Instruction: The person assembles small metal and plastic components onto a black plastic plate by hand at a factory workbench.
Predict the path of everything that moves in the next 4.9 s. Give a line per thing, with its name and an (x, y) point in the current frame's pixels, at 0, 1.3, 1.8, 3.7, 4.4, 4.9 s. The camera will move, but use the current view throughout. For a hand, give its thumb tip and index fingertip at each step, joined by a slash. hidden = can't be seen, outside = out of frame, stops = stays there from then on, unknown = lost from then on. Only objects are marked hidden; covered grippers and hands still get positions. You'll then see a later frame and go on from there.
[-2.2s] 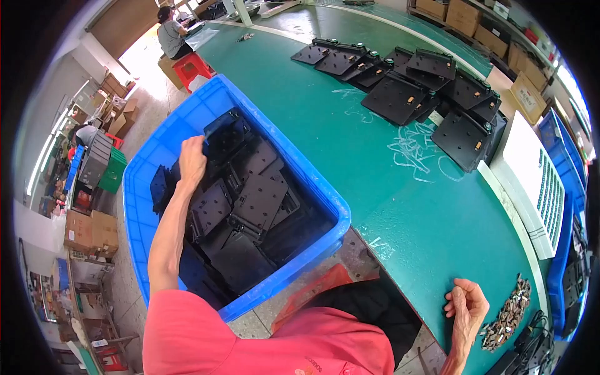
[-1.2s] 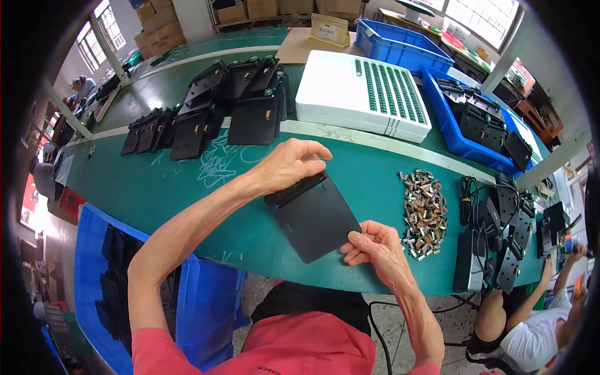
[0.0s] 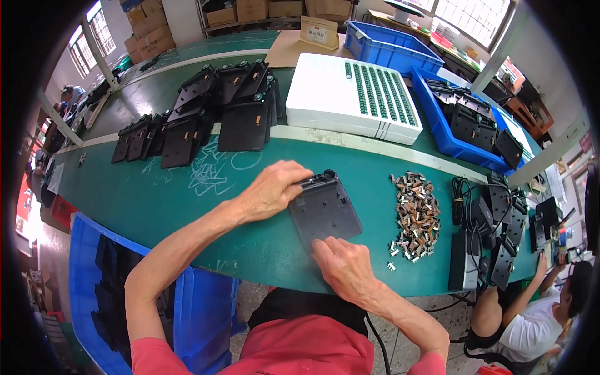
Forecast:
small round green component: hidden hidden (352, 78) (339, 177) stops
left hand: (295, 189)/(309, 175) (305, 203)/(321, 187) (305, 205)/(323, 188) (308, 191)/(321, 177) stops
right hand: (315, 257)/(319, 253) (351, 79)/(349, 79) (355, 78)/(351, 78) (337, 185)/(348, 178) (334, 183)/(347, 178) (344, 181)/(345, 172)

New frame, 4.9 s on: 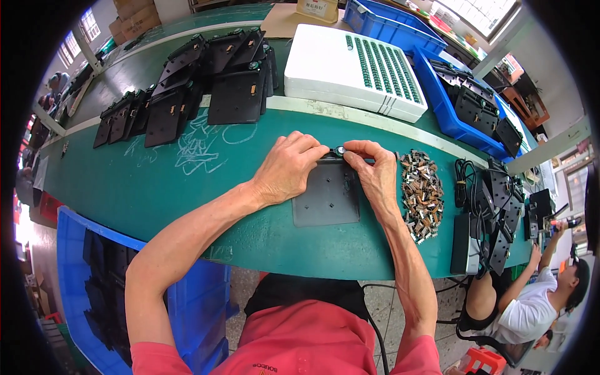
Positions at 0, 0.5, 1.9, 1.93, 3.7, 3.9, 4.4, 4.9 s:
small brown metal switch: hidden hidden hidden hidden (347, 181) (347, 181) (364, 201) (366, 198)
right hand: (347, 155)/(347, 146) (344, 156)/(345, 147) (350, 157)/(346, 146) (350, 157)/(347, 146) (351, 192)/(350, 179) (353, 191)/(351, 180) (379, 191)/(373, 185) (369, 206)/(368, 195)

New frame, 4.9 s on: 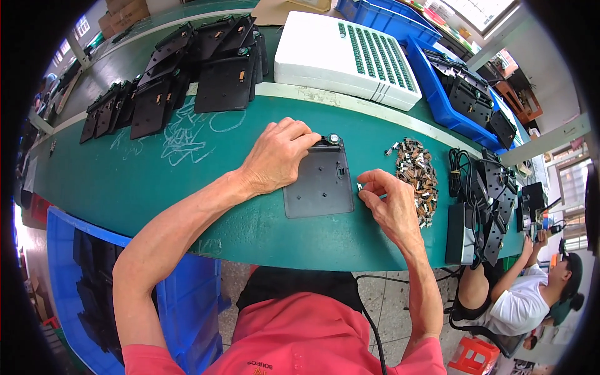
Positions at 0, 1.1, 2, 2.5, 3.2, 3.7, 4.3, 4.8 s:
small brown metal switch: (360, 187) (367, 193) (369, 185) (359, 176) (346, 172) (344, 171) stops
right hand: (362, 195)/(362, 183) (374, 201)/(367, 186) (374, 192)/(370, 182) (364, 183)/(359, 171) (347, 179)/(345, 168) (348, 181)/(348, 168) stops

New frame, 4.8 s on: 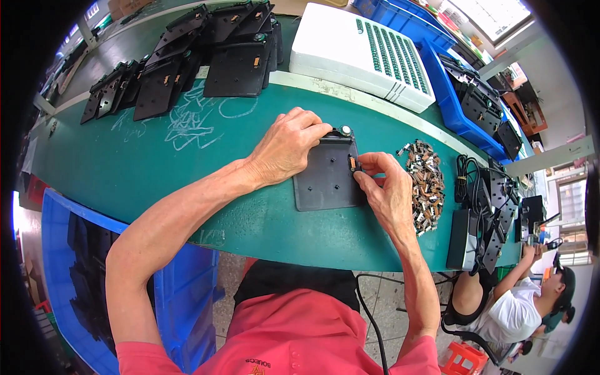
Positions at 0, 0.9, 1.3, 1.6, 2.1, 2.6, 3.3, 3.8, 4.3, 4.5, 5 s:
black plastic plate: (328, 174) (330, 171) (330, 170) (345, 176) (476, 252) (514, 252) (498, 243) (496, 244) hidden hidden hidden
small round green component: (346, 129) (347, 126) (346, 126) (371, 136) (494, 210) (522, 238) (508, 229) (508, 230) hidden hidden hidden
small brown metal switch: (352, 163) (354, 158) (353, 158) (367, 166) (474, 237) (514, 252) (499, 243) (499, 244) hidden hidden hidden
left hand: (309, 143)/(325, 129) (313, 139)/(326, 127) (310, 139)/(325, 125) (323, 135)/(330, 114) (302, 119)/(307, 105) (299, 118)/(303, 107) (297, 118)/(300, 109) (299, 121)/(301, 113) (319, 132)/(319, 121) (320, 132)/(319, 120) (192, 60)/(193, 43)
right hand: (357, 175)/(361, 162) (362, 174)/(366, 153) (364, 183)/(364, 165) (379, 194)/(377, 174) (479, 269)/(480, 248) (509, 267)/(513, 261) (496, 258)/(498, 253) (495, 258)/(497, 255) (482, 242)/(483, 235) (379, 216)/(376, 204) (344, 198)/(345, 192)

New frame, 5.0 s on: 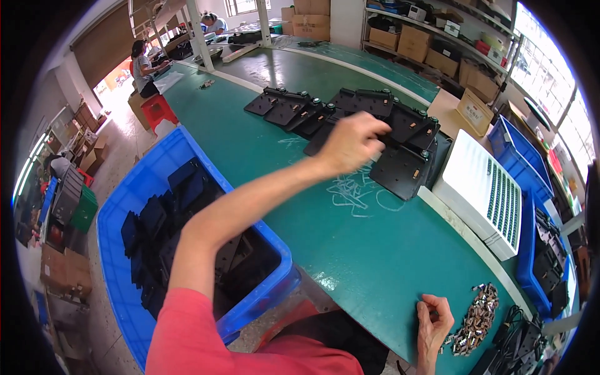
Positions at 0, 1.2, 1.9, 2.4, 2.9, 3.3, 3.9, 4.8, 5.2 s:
black plastic plate: hidden (142, 256) (126, 199) (411, 259) (417, 280) (415, 279) (414, 275) (419, 281) (419, 282)
left hand: (377, 144)/(382, 131) (146, 240)/(130, 238) (140, 216)/(129, 213) (354, 286)/(383, 266) (369, 275)/(399, 271) (379, 263)/(421, 243) (421, 255)/(436, 246) (421, 264)/(438, 255) (421, 267)/(439, 256)
right hand: (420, 304)/(424, 300) (427, 304)/(431, 296) (427, 306)/(428, 302) (445, 296)/(451, 276) (427, 300)/(453, 282) (425, 305)/(444, 291) (424, 316)/(428, 300) (491, 177)/(488, 173) (488, 174)/(485, 169)

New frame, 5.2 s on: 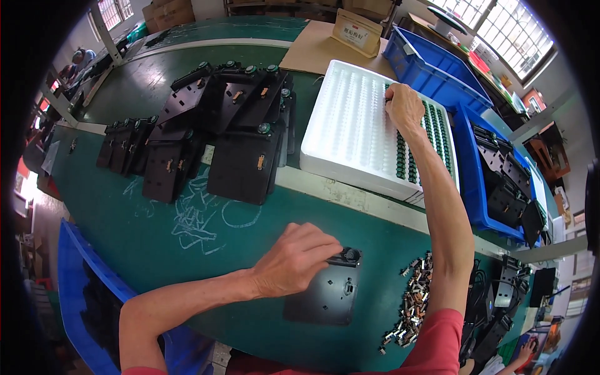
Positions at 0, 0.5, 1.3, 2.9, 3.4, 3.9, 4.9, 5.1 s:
black plastic plate: (324, 290) (325, 288) (325, 285) (324, 275) (330, 279) stops
small round green component: (387, 101) (390, 102) (383, 125) (355, 270) (354, 239) stops
right hand: (393, 101)/(388, 96) (394, 100)/(391, 96) (389, 124)/(389, 123) (358, 281)/(362, 265) (354, 247)/(365, 238) (356, 248)/(369, 242) (362, 249)/(364, 230) (358, 250)/(360, 236)

